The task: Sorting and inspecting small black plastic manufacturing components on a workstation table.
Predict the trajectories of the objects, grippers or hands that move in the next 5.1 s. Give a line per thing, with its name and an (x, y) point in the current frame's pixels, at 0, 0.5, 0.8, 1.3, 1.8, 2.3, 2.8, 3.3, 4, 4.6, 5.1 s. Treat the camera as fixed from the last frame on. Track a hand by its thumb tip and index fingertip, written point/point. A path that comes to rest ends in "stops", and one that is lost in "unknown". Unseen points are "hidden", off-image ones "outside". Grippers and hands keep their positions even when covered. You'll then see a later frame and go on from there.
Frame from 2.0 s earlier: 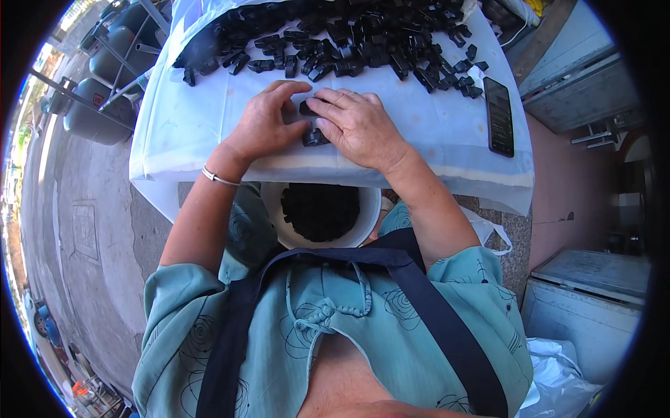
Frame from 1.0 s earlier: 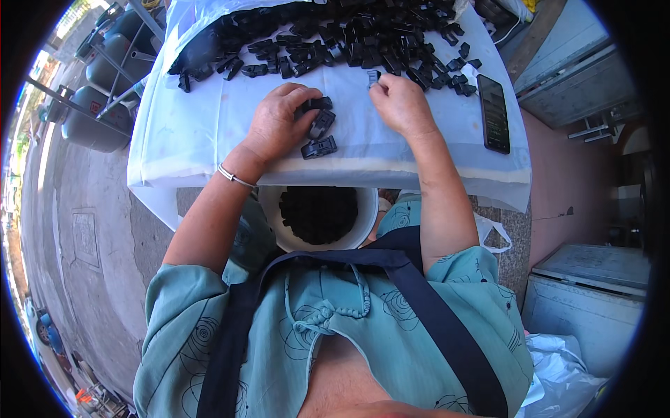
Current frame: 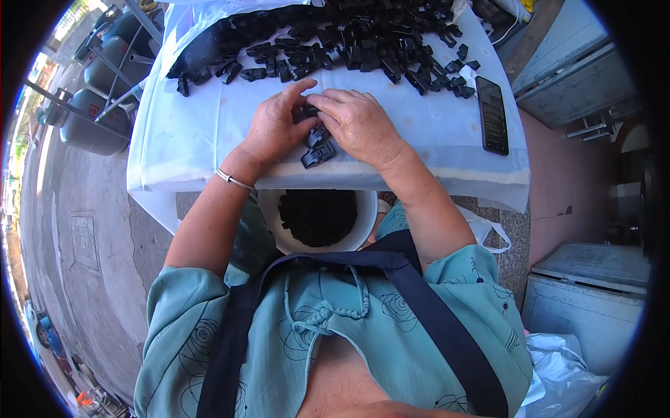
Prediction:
black plastic buckle: (310, 110) (307, 112) (321, 158) stops
black plastic buckle: hidden hidden (310, 67) (318, 101) (321, 98) (324, 96) (329, 151) stops
black plastic buckle: hidden hidden hidden hidden hidden hidden hidden (369, 97) (347, 120) (308, 119) (305, 120)
black plastic buckle: hidden hidden hidden hidden hidden hidden hidden (315, 81) (319, 90) (306, 99) (306, 99)
left hand: (316, 121)/(312, 82) (309, 120)/(310, 93) (304, 81)/(304, 61) (308, 101)/(309, 79) (317, 109)/(316, 77) (314, 105)/(315, 78) (333, 77)/(336, 47) (317, 98)/(317, 66) (315, 94)/(316, 77) (302, 128)/(301, 94) (300, 128)/(295, 98)
right hand: (322, 118)/(313, 97) (315, 129)/(314, 105) (379, 81)/(381, 64) (374, 93)/(357, 75) (334, 100)/(326, 81) (325, 106)/(319, 87) (347, 75)/(346, 48) (365, 89)/(360, 73) (349, 126)/(336, 105) (322, 119)/(311, 103) (316, 133)/(307, 115)

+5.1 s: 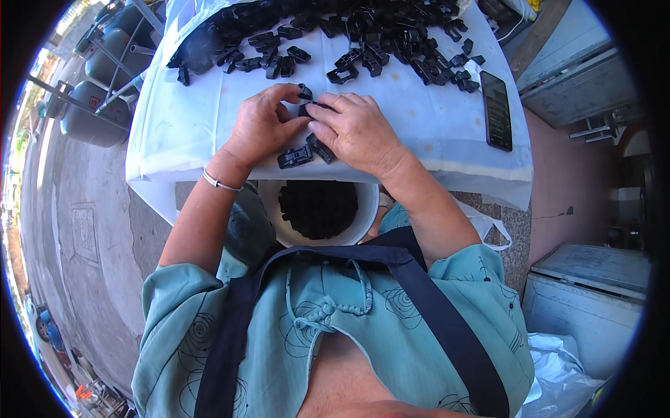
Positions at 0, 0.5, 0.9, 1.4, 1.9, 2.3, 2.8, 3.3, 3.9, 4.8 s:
black plastic buckle: (307, 110) (322, 116) stops
black plastic buckle: (305, 92) (293, 98) (305, 95) (307, 98) (352, 147) stops
black plastic buckle: hidden hidden hidden hidden (297, 65) (307, 80) (317, 89) (333, 123) stops
black plastic buckle: hidden hidden hidden hidden hidden hidden hidden (352, 46) (326, 84) (327, 85)
left hand: (301, 119)/(297, 89) (308, 100)/(298, 86) (301, 101)/(301, 78) (308, 108)/(304, 74) (298, 74)/(296, 59) (306, 85)/(303, 69) (318, 100)/(318, 68) (347, 55)/(342, 33) (319, 92)/(319, 71) (328, 100)/(332, 64)
right hand: (317, 124)/(309, 106) (346, 90)/(338, 69) (360, 90)/(364, 80) (322, 107)/(312, 92) (372, 72)/(376, 51) (371, 80)/(371, 66) (331, 101)/(321, 86) (346, 83)/(339, 69) (357, 82)/(359, 71) (341, 94)/(331, 77)

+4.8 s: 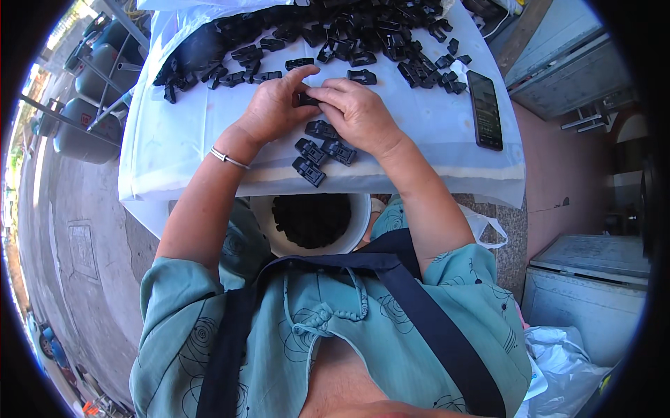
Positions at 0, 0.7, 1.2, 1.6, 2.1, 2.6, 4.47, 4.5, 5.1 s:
black plastic buckle: (307, 99) (317, 113) (317, 113) (317, 113) (317, 113) (317, 113) hidden hidden hidden
black plastic buckle: (299, 64) (316, 74) (310, 90) (316, 96) (331, 100) (331, 100) hidden hidden hidden
left hand: (312, 110)/(314, 73) (319, 77)/(320, 62) (302, 101)/(308, 70) (285, 93)/(282, 68) (287, 64)/(272, 43) (310, 99)/(311, 77) (301, 131)/(300, 104) (301, 132)/(300, 104) (280, 89)/(301, 73)
right hand: (324, 104)/(314, 87) (348, 85)/(354, 73) (330, 95)/(316, 79) (326, 107)/(322, 92) (382, 68)/(391, 49) (353, 92)/(344, 80) (313, 127)/(303, 110) (313, 127)/(303, 111) (312, 137)/(305, 116)

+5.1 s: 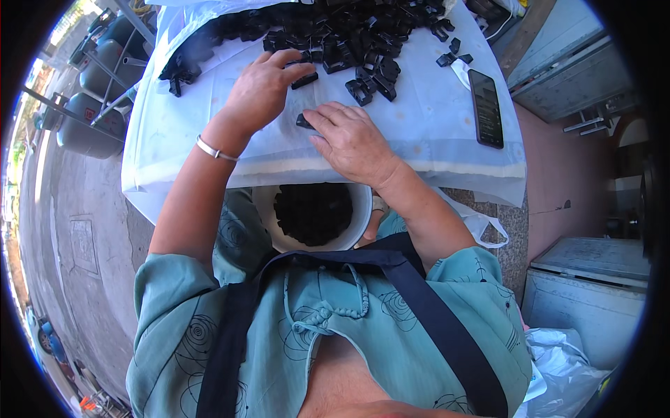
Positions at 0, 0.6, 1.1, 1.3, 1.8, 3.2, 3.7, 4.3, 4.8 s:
black plastic buckle: (307, 121) (322, 161) stops
black plastic buckle: (304, 80) (324, 103) (322, 108) (322, 110) (326, 130) stops
black plastic buckle piece: (359, 91) (349, 90) (332, 101) (345, 96) (340, 107) hidden hidden hidden hidden
black plastic buckle: hidden hidden hidden hidden hidden (312, 99) (312, 104) (317, 138) (317, 138)
black plastic buckle: hidden hidden hidden hidden hidden hidden hidden (301, 64) (305, 84)
left hand: (285, 84)/(306, 69) (314, 109)/(317, 92) (320, 118)/(320, 86) (322, 120)/(321, 97) (313, 138)/(318, 119) (311, 109)/(315, 89) (312, 115)/(310, 75) (296, 78)/(297, 61) (303, 91)/(299, 73)
right hand: (316, 132)/(309, 111) (352, 99)/(347, 77) (337, 112)/(328, 95) (349, 106)/(342, 87) (348, 113)/(340, 95) (356, 87)/(355, 67) (330, 110)/(316, 94) (374, 86)/(375, 70) (367, 99)/(356, 80)

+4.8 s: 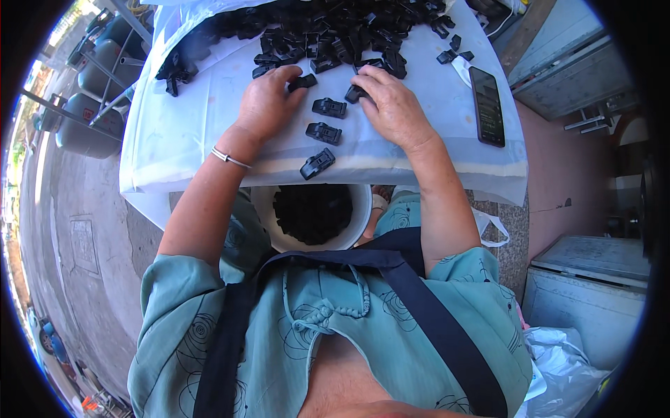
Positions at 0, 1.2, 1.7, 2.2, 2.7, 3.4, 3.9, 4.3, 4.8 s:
black plastic buckle: (301, 83) (316, 152) stops
black plastic buckle: hidden (292, 83) (299, 97) (301, 98) (313, 137) stops
black plastic buckle: hidden hidden hidden hidden hidden (324, 89) (325, 101) (321, 101) (329, 123)
left hand: (301, 89)/(296, 71) (287, 90)/(287, 73) (299, 105)/(300, 75) (288, 52)/(285, 29) (317, 65)/(318, 47) (305, 97)/(312, 80) (296, 111)/(302, 85) (295, 116)/(302, 84) (291, 99)/(293, 81)
right hand: (365, 97)/(354, 78) (316, 72)/(320, 58) (319, 100)/(308, 85) (314, 104)/(303, 92) (345, 99)/(335, 86) (342, 95)/(342, 73) (331, 105)/(323, 86) (317, 114)/(302, 100) (376, 79)/(379, 63)

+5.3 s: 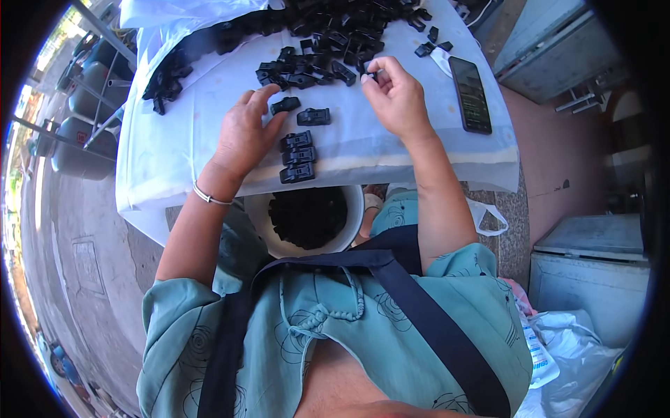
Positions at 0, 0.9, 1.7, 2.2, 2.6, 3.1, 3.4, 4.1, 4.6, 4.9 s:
black plastic buckle: (285, 106) (297, 111) (313, 127) stops
black plastic buckle: hidden hidden hidden (290, 109) (287, 107) (284, 115) (309, 114) stops
black plastic buckle: hidden hidden hidden hidden hidden (274, 85) (287, 76) (294, 102) (299, 106) (300, 102)
black plastic buckle piece: hidden hidden hidden hidden hidden (322, 78) (316, 79) (370, 97) (355, 98) (342, 84)
left hand: (281, 112)/(278, 88) (293, 119)/(294, 88) (305, 89)/(312, 69) (287, 99)/(283, 88) (291, 117)/(289, 81) (282, 105)/(278, 77) (288, 83)/(288, 69) (292, 111)/(292, 94) (294, 114)/(297, 98) (293, 112)/(294, 85)
right hand: (360, 81)/(370, 73) (352, 98)/(347, 85) (330, 96)/(326, 76) (363, 86)/(365, 76) (308, 106)/(296, 91) (298, 121)/(292, 103) (321, 87)/(316, 72) (373, 89)/(379, 88) (360, 100)/(354, 85) (338, 93)/(337, 69)

